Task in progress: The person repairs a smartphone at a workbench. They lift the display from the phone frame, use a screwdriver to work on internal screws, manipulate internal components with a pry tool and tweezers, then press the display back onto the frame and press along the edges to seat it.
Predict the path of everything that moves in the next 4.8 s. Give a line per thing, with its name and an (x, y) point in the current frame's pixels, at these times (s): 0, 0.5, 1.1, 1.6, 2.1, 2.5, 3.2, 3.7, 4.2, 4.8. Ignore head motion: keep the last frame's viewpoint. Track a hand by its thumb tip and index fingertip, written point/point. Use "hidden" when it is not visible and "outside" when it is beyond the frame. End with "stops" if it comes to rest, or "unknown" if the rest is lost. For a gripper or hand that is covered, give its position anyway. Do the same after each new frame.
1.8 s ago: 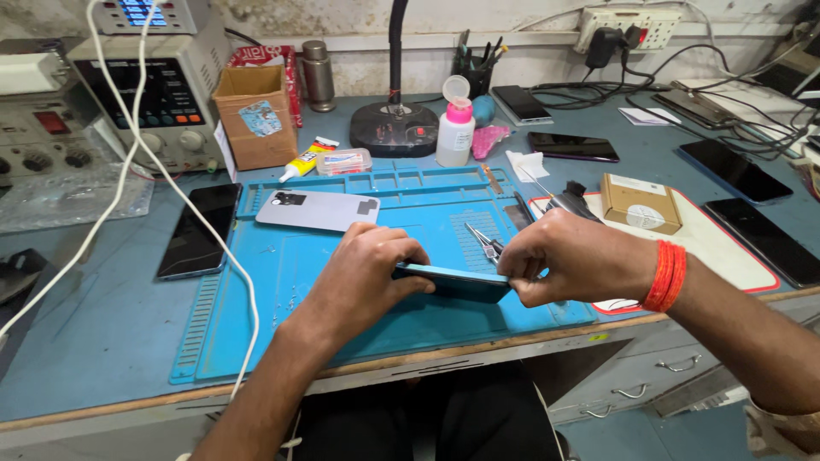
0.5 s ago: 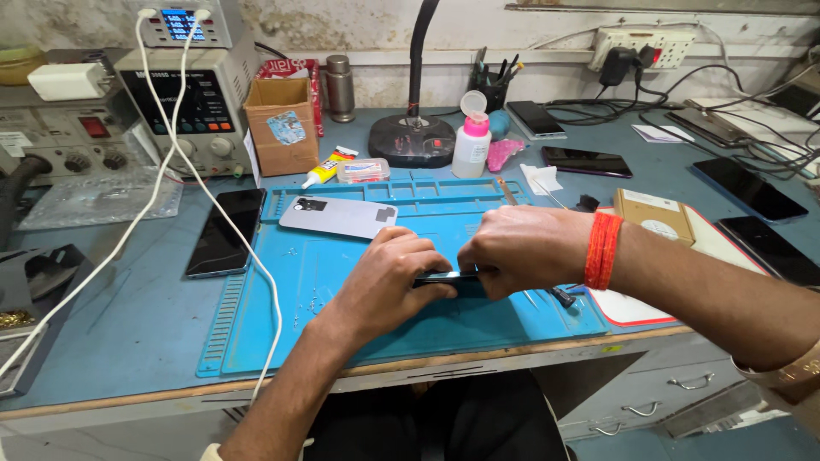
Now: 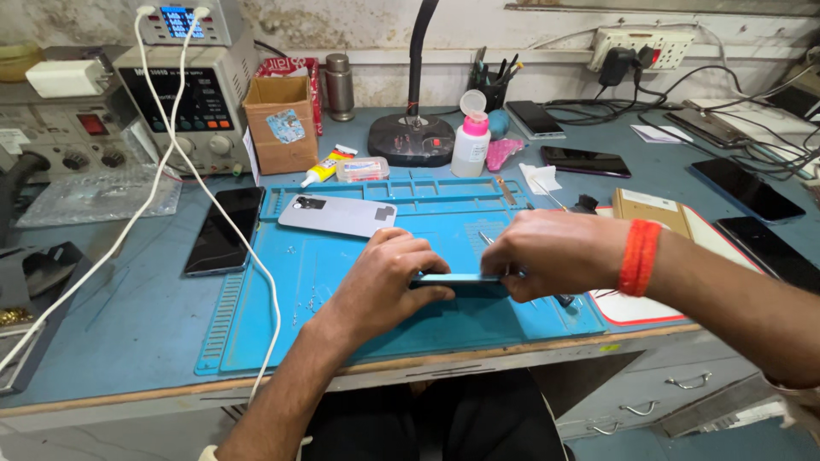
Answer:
blue smartphone without back cover: (459, 283) (467, 283) (457, 263) (465, 257) (456, 248) (451, 246) (420, 253) (406, 256) (399, 250) (400, 261)
left hand: (449, 298)/(440, 278) (447, 299)/(440, 278) (435, 268)/(425, 249) (435, 257)/(435, 254) (504, 260)/(466, 209) (497, 260)/(459, 211) (448, 249)/(412, 207) (417, 213)/(374, 196) (372, 201)/(343, 201) (349, 198)/(336, 208)
right hand: (519, 289)/(506, 282) (532, 286)/(501, 274) (534, 270)/(509, 259) (537, 245)/(496, 221) (494, 242)/(469, 235) (496, 242)/(459, 216) (451, 244)/(437, 211) (436, 304)/(431, 277) (459, 304)/(447, 280) (469, 309)/(446, 279)

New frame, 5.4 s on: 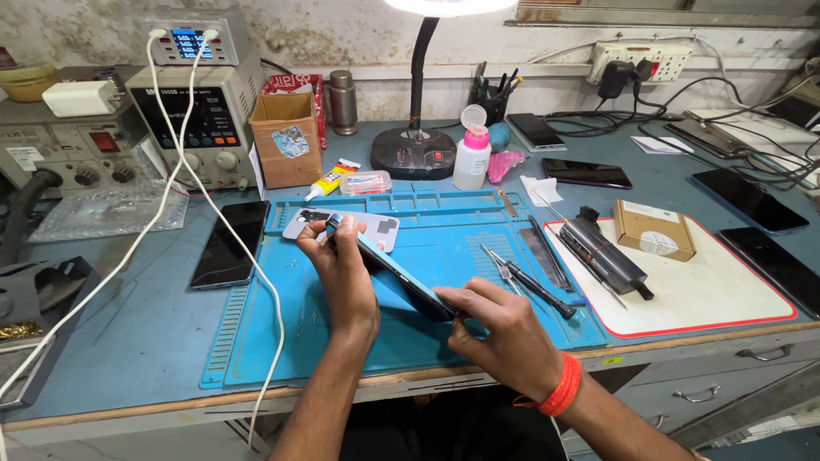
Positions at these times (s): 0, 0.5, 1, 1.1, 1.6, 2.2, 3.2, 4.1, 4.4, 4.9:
blue smartphone without back cover: (391, 271) (383, 267) (381, 286) (385, 286) (402, 277) (400, 277) (388, 289) (386, 286) (387, 285) (379, 289)
left hand: (344, 222)/(331, 223) (351, 241)/(321, 227) (341, 250)/(347, 230) (355, 248)/(337, 228) (416, 256)/(342, 221) (403, 256)/(335, 228) (335, 265)/(390, 232) (373, 263)/(339, 242) (378, 264)/(328, 249) (339, 273)/(349, 252)
right hand: (457, 325)/(438, 288) (448, 321)/(452, 286) (436, 350)/(437, 313) (436, 356)/(433, 317) (460, 340)/(445, 302) (460, 332)/(449, 296) (448, 349)/(447, 320) (445, 349)/(431, 316) (449, 338)/(436, 307) (447, 333)/(447, 312)

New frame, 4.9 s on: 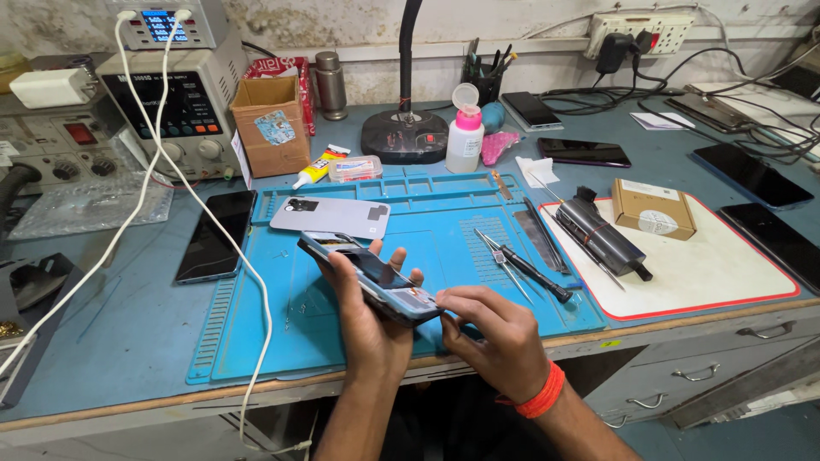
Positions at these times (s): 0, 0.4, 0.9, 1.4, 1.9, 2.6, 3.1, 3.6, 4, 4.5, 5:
blue smartphone without back cover: (372, 278) (375, 284) (450, 245) (437, 252) (459, 249) (456, 251) (450, 255) (443, 263) (440, 263) (429, 263) (412, 266)
left hand: (329, 262)/(342, 241) (312, 269)/(370, 226) (381, 262)/(364, 228) (475, 265)/(429, 200) (492, 275)/(467, 211) (488, 268)/(460, 204) (463, 255)/(443, 208) (469, 239)/(436, 213) (468, 238)/(436, 221) (447, 231)/(418, 209) (402, 223)/(379, 215)
right hand: (442, 321)/(441, 299) (435, 340)/(438, 309) (482, 273)/(490, 241) (478, 230)/(466, 221) (484, 219)/(478, 225) (481, 235)/(474, 215) (486, 241)/(460, 206) (461, 256)/(452, 213) (459, 260)/(454, 216) (452, 256)/(438, 210) (437, 290)/(426, 257)

